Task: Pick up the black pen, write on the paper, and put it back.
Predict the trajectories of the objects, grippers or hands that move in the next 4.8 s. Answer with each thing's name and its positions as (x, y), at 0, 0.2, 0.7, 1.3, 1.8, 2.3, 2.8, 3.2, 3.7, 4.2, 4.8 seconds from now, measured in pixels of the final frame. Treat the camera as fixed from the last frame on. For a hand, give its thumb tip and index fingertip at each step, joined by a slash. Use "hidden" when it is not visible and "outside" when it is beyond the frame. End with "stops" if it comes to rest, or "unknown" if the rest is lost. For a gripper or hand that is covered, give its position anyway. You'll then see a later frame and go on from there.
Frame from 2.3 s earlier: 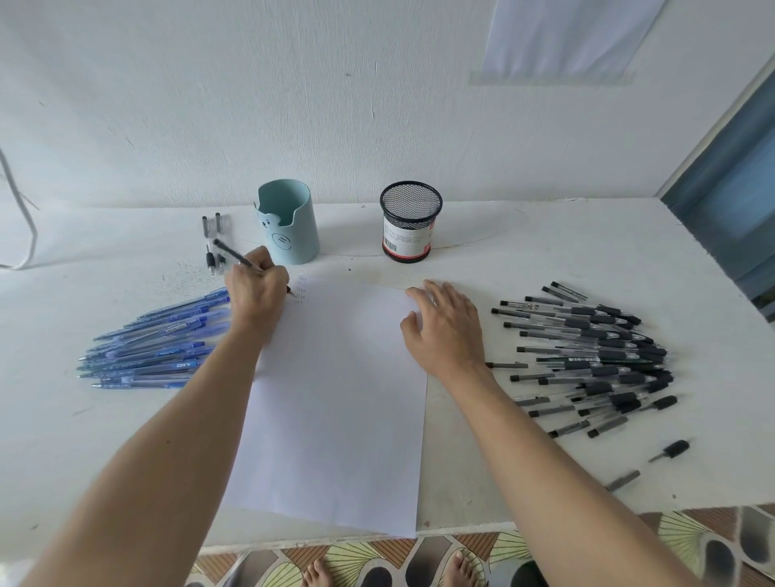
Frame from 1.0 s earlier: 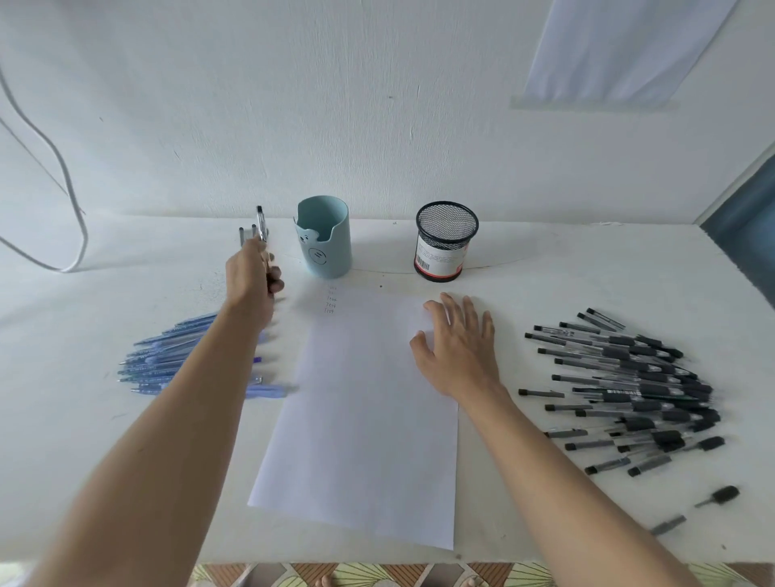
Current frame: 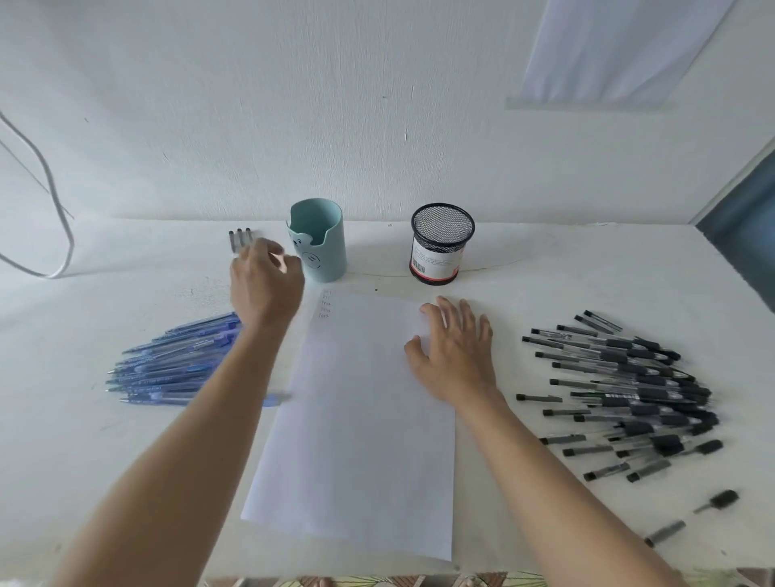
black pen: hidden hidden hidden (569, 331) (468, 287) (425, 390) (423, 385) (357, 326) (345, 328) (335, 294) (336, 287)
white sheet of paper: (363, 414) (363, 414) (363, 414) (363, 414) (363, 414) (363, 414) (363, 414) (360, 425) (355, 427) (381, 443) (380, 437)
left hand: (280, 256)/(278, 254) (362, 320)/(361, 300) (372, 330)/(365, 300) (372, 330)/(365, 303) (370, 330)/(363, 302) (355, 331)/(363, 309) (431, 353)/(400, 365) (355, 325)/(363, 319) (322, 283)/(340, 328) (363, 277)/(358, 292) (350, 311)/(343, 310)
right hand: (418, 341)/(426, 314) (420, 339)/(424, 313) (526, 318)/(514, 305) (588, 337)/(566, 325) (472, 290)/(463, 275) (412, 336)/(421, 346) (442, 345)/(444, 322) (435, 359)/(425, 322) (425, 373)/(431, 328) (429, 392)/(427, 347) (423, 393)/(423, 342)

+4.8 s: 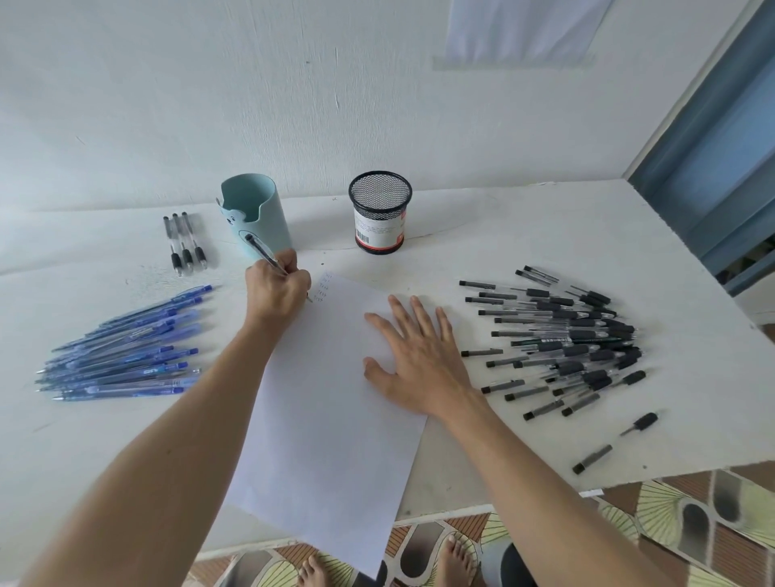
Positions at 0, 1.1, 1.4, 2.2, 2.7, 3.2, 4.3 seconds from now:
black pen: (275, 263) (282, 264) (282, 264) (255, 269) (205, 224) (195, 228) (197, 243)
left hand: (295, 287)/(285, 285) (300, 288)/(288, 287) (303, 288)/(288, 288) (251, 247)/(250, 254) (200, 230)/(198, 223) (197, 239)/(200, 238) (348, 310)/(341, 285)
right hand: (370, 358)/(370, 310) (370, 358)/(369, 311) (370, 358)/(369, 311) (364, 347)/(362, 305) (365, 346)/(363, 303) (366, 346)/(363, 303) (493, 282)/(488, 283)

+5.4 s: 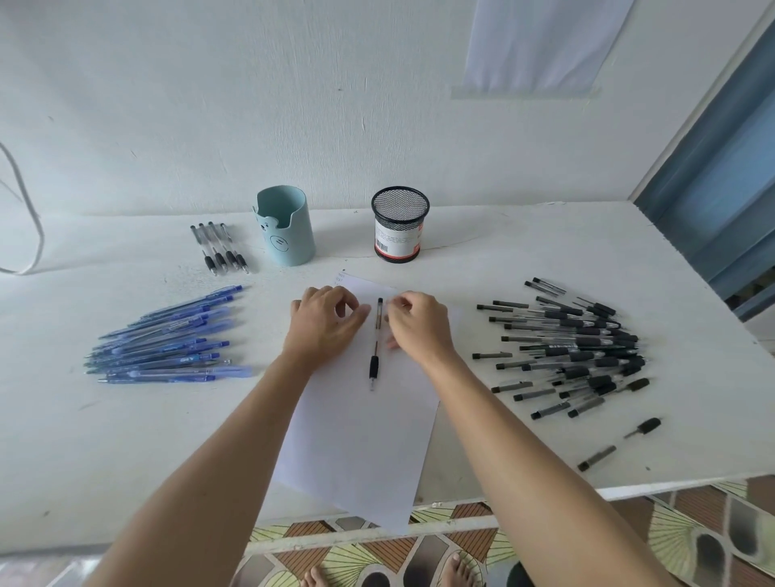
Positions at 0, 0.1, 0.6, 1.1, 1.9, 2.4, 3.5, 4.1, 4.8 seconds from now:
black pen: (377, 343) (377, 343) (328, 289) (282, 270) (287, 259) (297, 261) (302, 261) (305, 267) (262, 258)
left hand: (366, 307)/(354, 314) (387, 318)/(355, 325) (325, 274)/(327, 284) (266, 243)/(286, 274) (307, 285)/(297, 284) (309, 286)/(302, 284) (316, 288)/(307, 287) (309, 248)/(307, 255) (259, 245)/(274, 239)
right hand: (395, 304)/(390, 317) (418, 302)/(403, 306) (395, 323)/(403, 289) (389, 329)/(396, 294) (387, 328)/(395, 293) (387, 328)/(394, 293) (387, 329)/(394, 294) (388, 329)/(392, 297) (379, 325)/(386, 288)

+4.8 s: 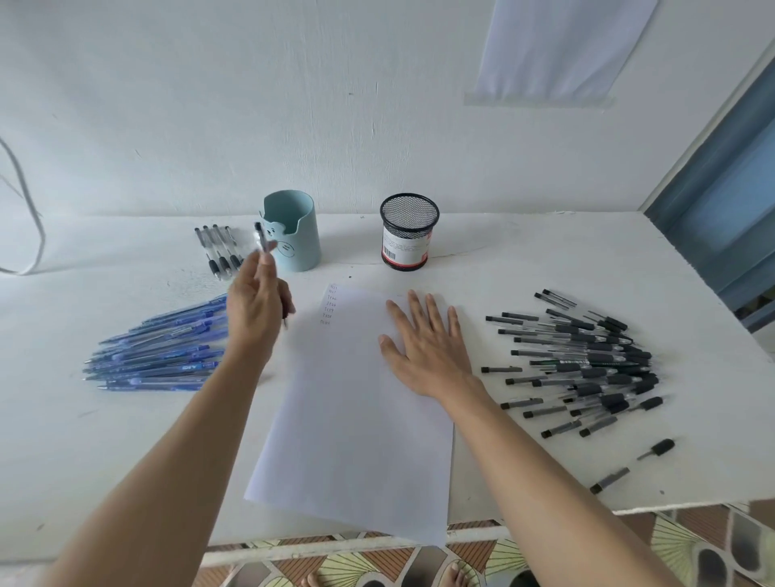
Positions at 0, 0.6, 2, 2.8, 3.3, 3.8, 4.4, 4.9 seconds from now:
black pen: (270, 266) (256, 237) (251, 250) stops
black pen: hidden hidden hidden hidden (514, 317) (523, 318) (385, 376) (366, 372)
bunch of blue pens: (163, 350) (163, 350) (165, 357) (144, 387) stops
left hand: (267, 252)/(282, 246) (245, 251)/(253, 243) (226, 319)/(210, 308) (279, 337)/(275, 328) (379, 357)/(372, 319) (379, 356)/(373, 319) (333, 354)/(348, 322) (380, 358)/(360, 365)
right hand: (387, 335)/(394, 298) (385, 336)/(394, 297) (383, 337)/(394, 299) (393, 329)/(395, 303) (512, 321)/(509, 303) (514, 313)/(504, 299) (373, 341)/(385, 329) (424, 335)/(412, 316)

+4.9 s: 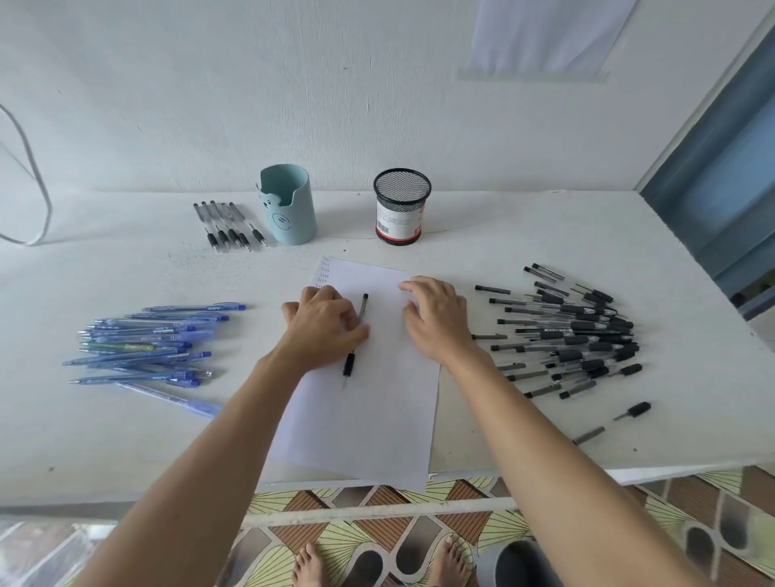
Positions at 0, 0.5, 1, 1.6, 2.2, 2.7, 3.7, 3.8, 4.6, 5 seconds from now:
black pen: (356, 338) (315, 256) (262, 243) (273, 256) (279, 252) (280, 253) (276, 252) (278, 252) (188, 227) (196, 227)
left hand: (369, 324)/(351, 332) (320, 251)/(328, 250) (269, 217)/(299, 234) (302, 277)/(284, 277) (300, 280)/(289, 276) (302, 282)/(299, 278) (282, 233)/(279, 247) (271, 227)/(289, 246) (201, 225)/(191, 227) (268, 248)/(252, 224)
right hand: (413, 305)/(402, 287) (382, 314)/(388, 277) stops

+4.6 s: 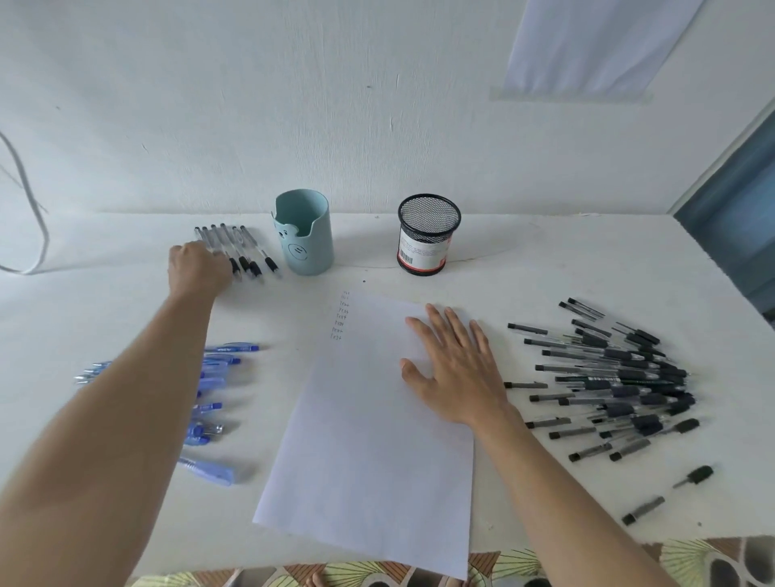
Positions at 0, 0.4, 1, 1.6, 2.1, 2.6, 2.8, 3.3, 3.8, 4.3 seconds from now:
black pen: hidden hidden hidden (442, 292) (396, 378) (374, 365) (357, 312) (285, 305) (293, 304) (286, 299)
left hand: (210, 254)/(199, 254) (284, 283)/(266, 256) (372, 336)/(359, 308) (365, 334)/(356, 305) (380, 331)/(358, 332) (386, 356)/(372, 362) (356, 310)/(363, 314) (266, 261)/(285, 303) (339, 300)/(326, 302) (309, 323)/(299, 325)
right hand: (409, 360)/(412, 314) (408, 361)/(411, 317) (517, 322)/(519, 307) (432, 299)/(437, 277) (434, 327)/(428, 303) (437, 343)/(442, 307) (434, 345)/(443, 307) (420, 343)/(443, 307) stops

